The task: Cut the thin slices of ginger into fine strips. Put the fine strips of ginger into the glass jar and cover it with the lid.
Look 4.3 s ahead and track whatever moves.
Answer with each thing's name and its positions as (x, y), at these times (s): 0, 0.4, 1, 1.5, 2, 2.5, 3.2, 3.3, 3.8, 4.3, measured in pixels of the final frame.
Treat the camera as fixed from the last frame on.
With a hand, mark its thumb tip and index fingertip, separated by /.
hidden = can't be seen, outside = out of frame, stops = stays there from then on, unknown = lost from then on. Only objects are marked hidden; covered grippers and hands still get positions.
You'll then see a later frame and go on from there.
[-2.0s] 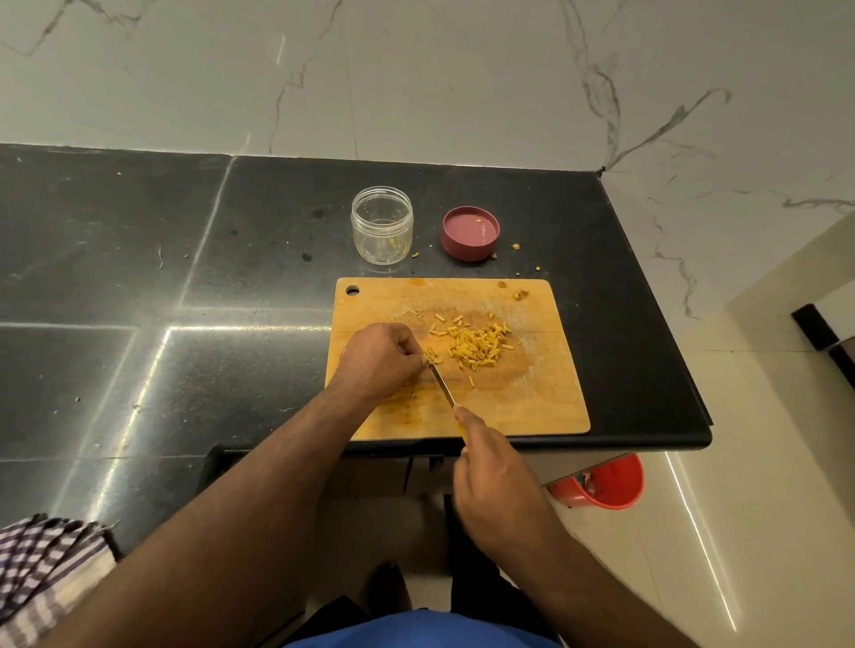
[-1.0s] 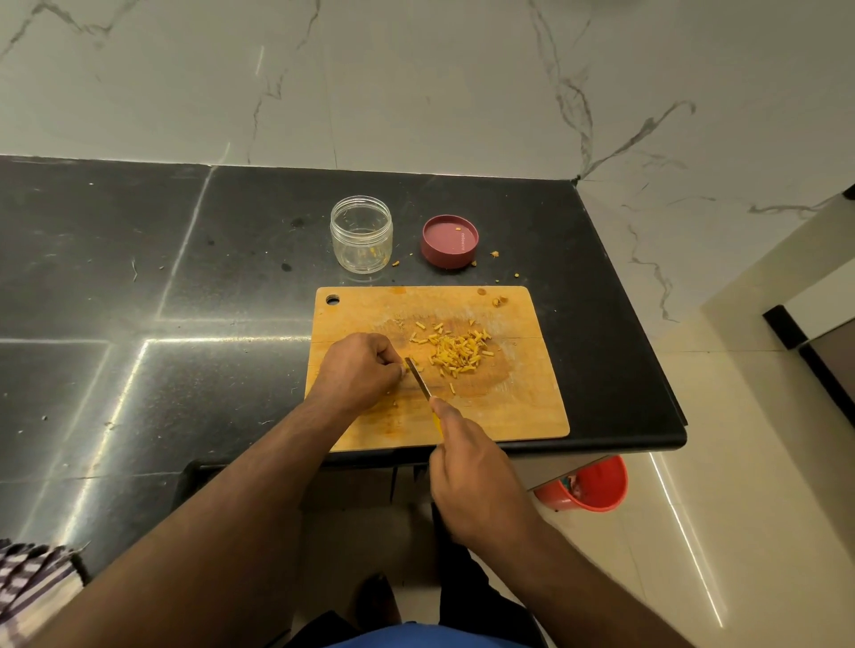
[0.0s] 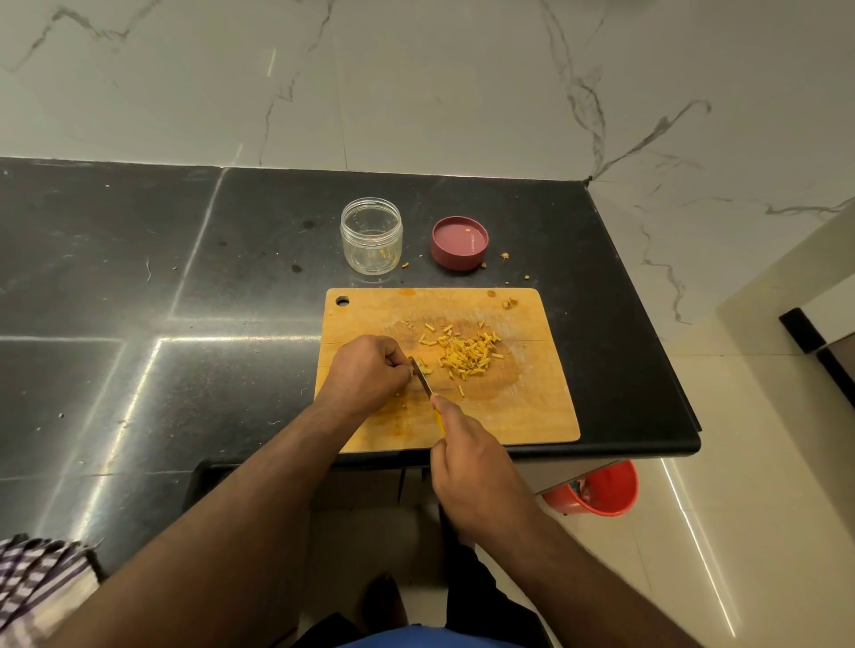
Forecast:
yellow-handled knife: (434, 401) (442, 417) (436, 406) (444, 407) (470, 411) (472, 398) (416, 397) stops
left hand: (404, 366)/(407, 372) (405, 366)/(408, 371) (404, 366)/(406, 371) (384, 351)/(398, 348) (373, 359)/(387, 349) (400, 335)/(412, 317) (372, 322)/(380, 308) (377, 323)/(385, 309) (420, 330)/(427, 315) (422, 346)/(435, 331)
right hand: (435, 429)/(432, 382) (450, 451)/(444, 401) (442, 435)/(437, 389) (451, 445)/(443, 395) (477, 448)/(472, 398) (482, 431)/(465, 391) (446, 417)/(425, 381) (453, 403)/(434, 374) (490, 336)/(467, 306) (483, 347)/(461, 327)

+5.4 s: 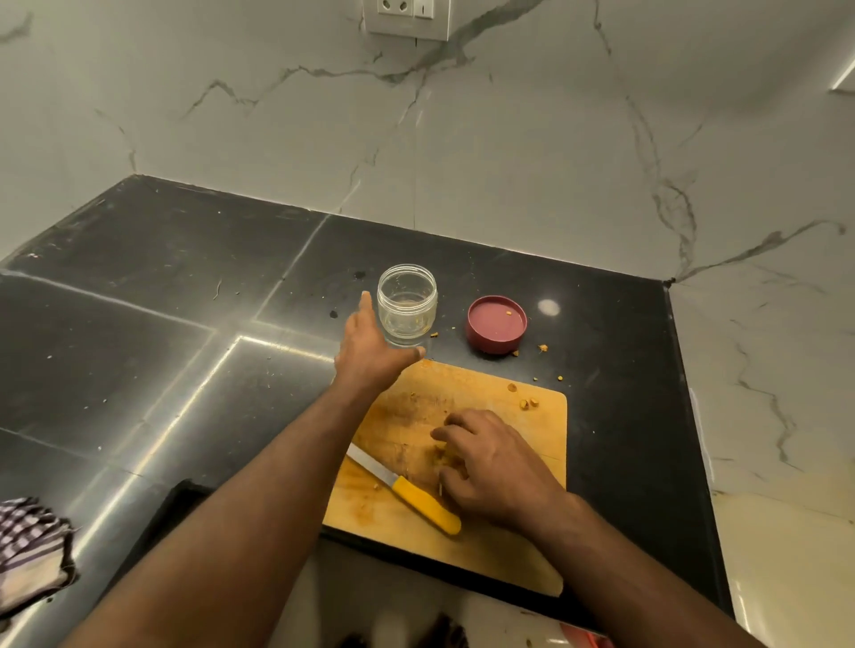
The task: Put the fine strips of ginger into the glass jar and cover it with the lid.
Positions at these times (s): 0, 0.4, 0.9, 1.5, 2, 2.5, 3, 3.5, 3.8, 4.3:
clear glass jar: (406, 305) (408, 300) (414, 293) (428, 339) (422, 363) (411, 390) (400, 391) (400, 401) (412, 408) (418, 408)
bunch of ginger strips: (445, 452) (438, 460) (443, 412) (449, 341) (415, 363) (410, 389) (400, 392) (398, 403) (408, 411) (413, 410)
left hand: (425, 351)/(364, 293) (439, 322)/(367, 270) (441, 311)/(388, 265) (441, 379)/(414, 296) (435, 409)/(410, 320) (425, 436)/(394, 346) (413, 439)/(382, 346) (414, 451)/(384, 358) (419, 459)/(395, 361) (426, 459)/(404, 361)
right hand: (433, 464)/(427, 424) (431, 463)/(422, 435) (439, 462)/(426, 435) (442, 347)/(430, 329) (479, 335)/(470, 324) (447, 469)/(454, 440) (436, 438)/(432, 427) (435, 469)/(431, 438) (444, 469)/(439, 449) (447, 473)/(440, 456)

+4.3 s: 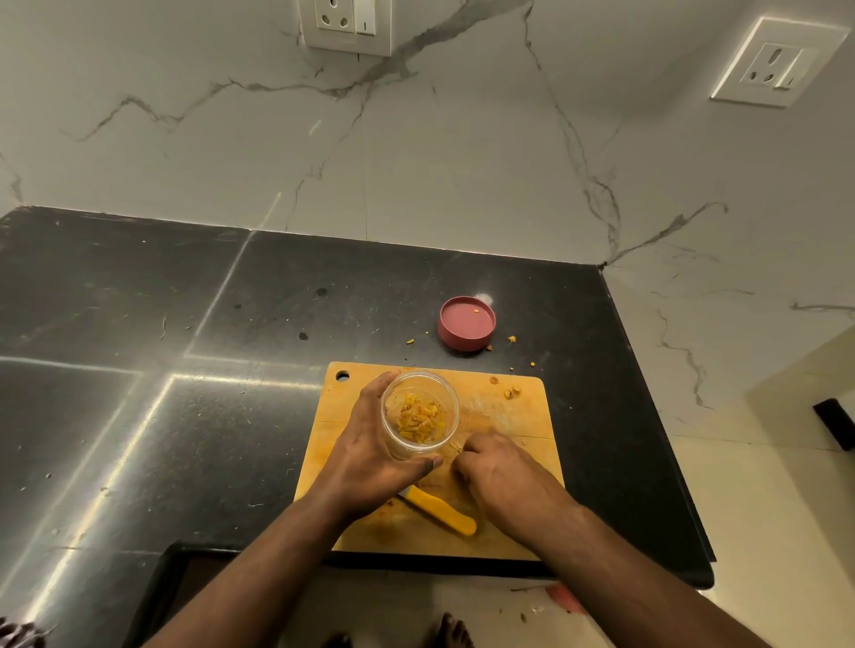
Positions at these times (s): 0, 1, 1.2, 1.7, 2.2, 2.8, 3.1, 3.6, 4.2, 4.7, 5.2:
clear glass jar: (419, 415) (425, 413) (418, 413) (415, 410) (418, 408) (409, 404) (408, 404) (412, 404) (423, 402) (417, 396) (405, 393)
bunch of ginger strips: (419, 418) (425, 416) (418, 416) (416, 413) (420, 411) (411, 406) (409, 406) (412, 406) (423, 404) (418, 400) (407, 397)
left hand: (438, 463)/(401, 372) (443, 461)/(407, 370) (436, 460)/(401, 370) (436, 455)/(397, 368) (438, 453)/(398, 365) (430, 452)/(386, 363) (430, 450)/(387, 362) (432, 450)/(391, 360) (443, 450)/(405, 357) (437, 442)/(396, 352) (432, 440)/(381, 351)
right hand: (456, 473)/(445, 458) (455, 382)/(440, 369) (491, 407)/(476, 396) (443, 457)/(431, 435) (456, 470)/(444, 458) (448, 454)/(441, 436) (459, 462)/(448, 447) (490, 430)/(481, 424) (447, 375)/(432, 365) (464, 332)/(490, 298) (448, 297)/(476, 281)

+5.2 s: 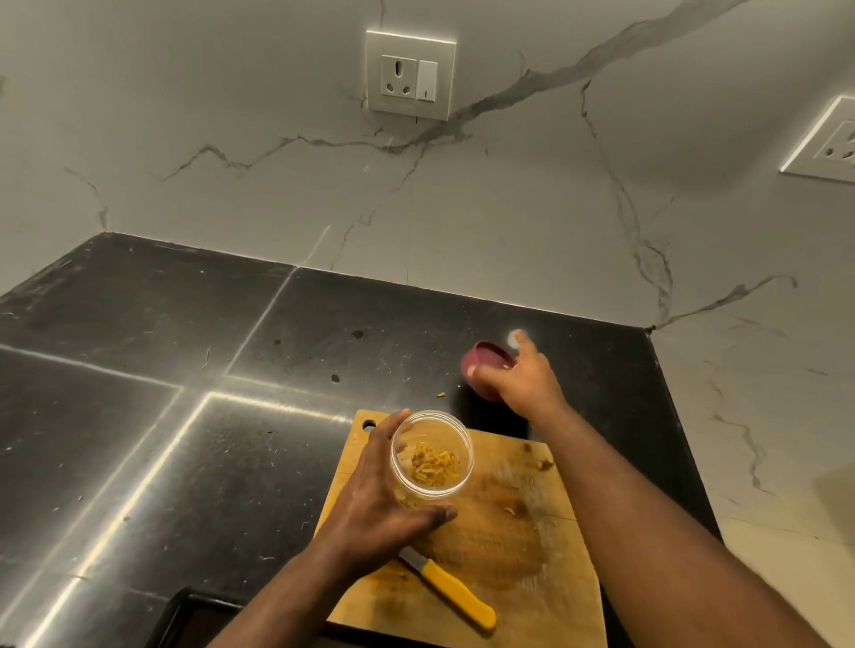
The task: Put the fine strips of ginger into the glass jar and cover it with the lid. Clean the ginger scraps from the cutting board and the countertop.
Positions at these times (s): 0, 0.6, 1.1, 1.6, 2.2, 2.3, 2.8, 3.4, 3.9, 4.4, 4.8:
clear glass jar: (432, 460) (440, 445) (446, 443) (451, 449) (453, 447) (453, 444) (459, 445) (452, 447) (445, 443) (431, 354) (416, 361)
maroon jar lid: (489, 369) (556, 350) (487, 421) (480, 433) (484, 436) (484, 426) (487, 421) (475, 426) (457, 409) (432, 326) (417, 336)
bunch of ginger strips: (433, 465) (441, 450) (442, 448) (436, 459) (438, 456) (438, 454) (442, 455) (439, 457) (434, 458) (430, 368) (414, 373)
left hand: (455, 517)/(411, 411) (463, 507)/(428, 407) (469, 509)/(436, 396) (476, 510)/(451, 400) (479, 505)/(454, 395) (481, 502)/(454, 393) (485, 500)/(457, 393) (478, 498)/(452, 396) (471, 489)/(440, 391) (355, 456)/(337, 413) (351, 479)/(339, 435)
right hand: (484, 356)/(514, 339) (599, 338)/(518, 343) (473, 465)/(475, 359) (472, 475)/(459, 371) (488, 479)/(457, 375) (470, 437)/(469, 374) (510, 385)/(519, 338) (481, 451)/(480, 354) (430, 455)/(446, 356) (411, 358)/(433, 293) (407, 362)/(427, 318)

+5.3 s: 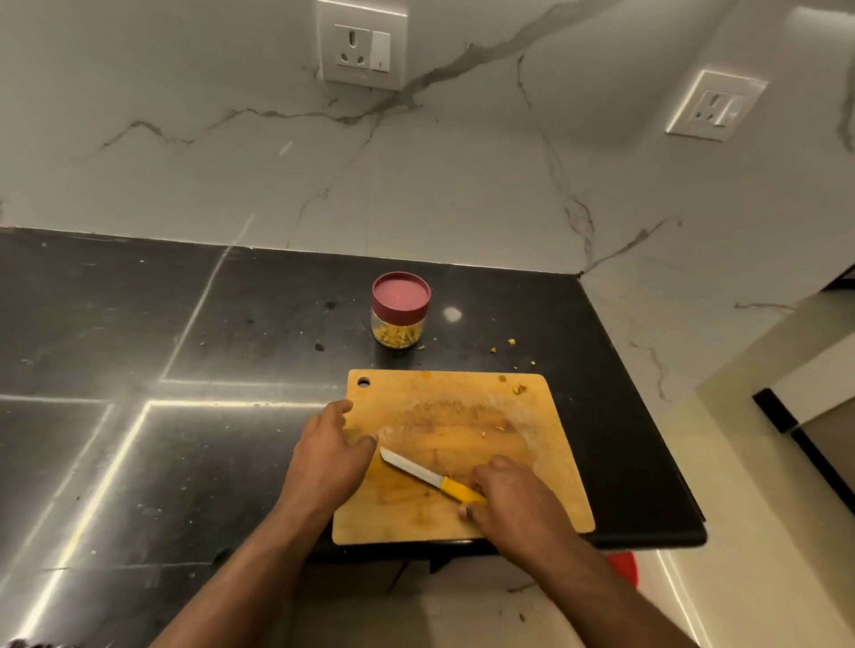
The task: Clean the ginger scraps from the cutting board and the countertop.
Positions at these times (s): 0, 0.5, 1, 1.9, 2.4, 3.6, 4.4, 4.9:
yellow-handled knife: (444, 484) (532, 435) (536, 474) outside outside (705, 647) (649, 593) (628, 580)
wooden cutting board: (454, 450) (451, 450) (462, 484) outside outside outside (628, 638) (622, 642)
small ginger scraps: (520, 389) (520, 389) (520, 389) (520, 389) (520, 389) (520, 389) (640, 555) (625, 555)
left hand: (373, 433)/(346, 397) (372, 420)/(331, 419) (359, 459)/(380, 476) outside outside outside (624, 640)/(612, 637) (620, 645)/(607, 642)
right hand: (458, 507)/(472, 493) (546, 457)/(552, 455) (565, 496)/(556, 480) outside outside outside (675, 606)/(660, 599) (655, 593)/(642, 590)

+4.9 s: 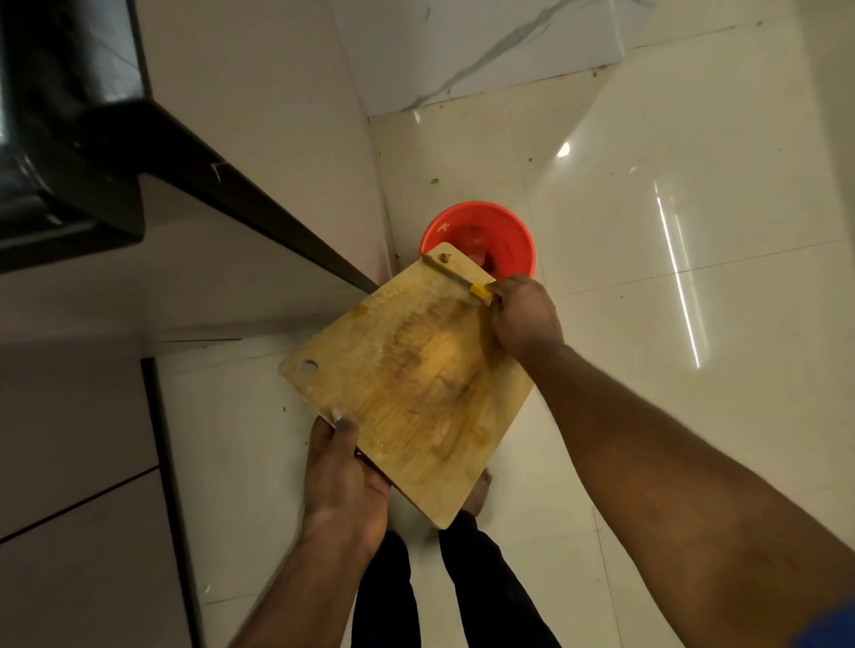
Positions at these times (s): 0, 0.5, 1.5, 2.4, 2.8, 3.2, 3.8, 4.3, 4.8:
yellow-handled knife: (473, 287) (491, 318) (512, 304) (46, 526) outside stops
wooden cutting board: (414, 374) (413, 381) (404, 424) outside outside outside outside outside outside
left hand: (344, 400)/(356, 389) (341, 408)/(352, 395) (285, 475)/(314, 455) unknown
right hand: (502, 300)/(490, 296) (518, 330)/(503, 324) (526, 331)/(524, 322) unknown

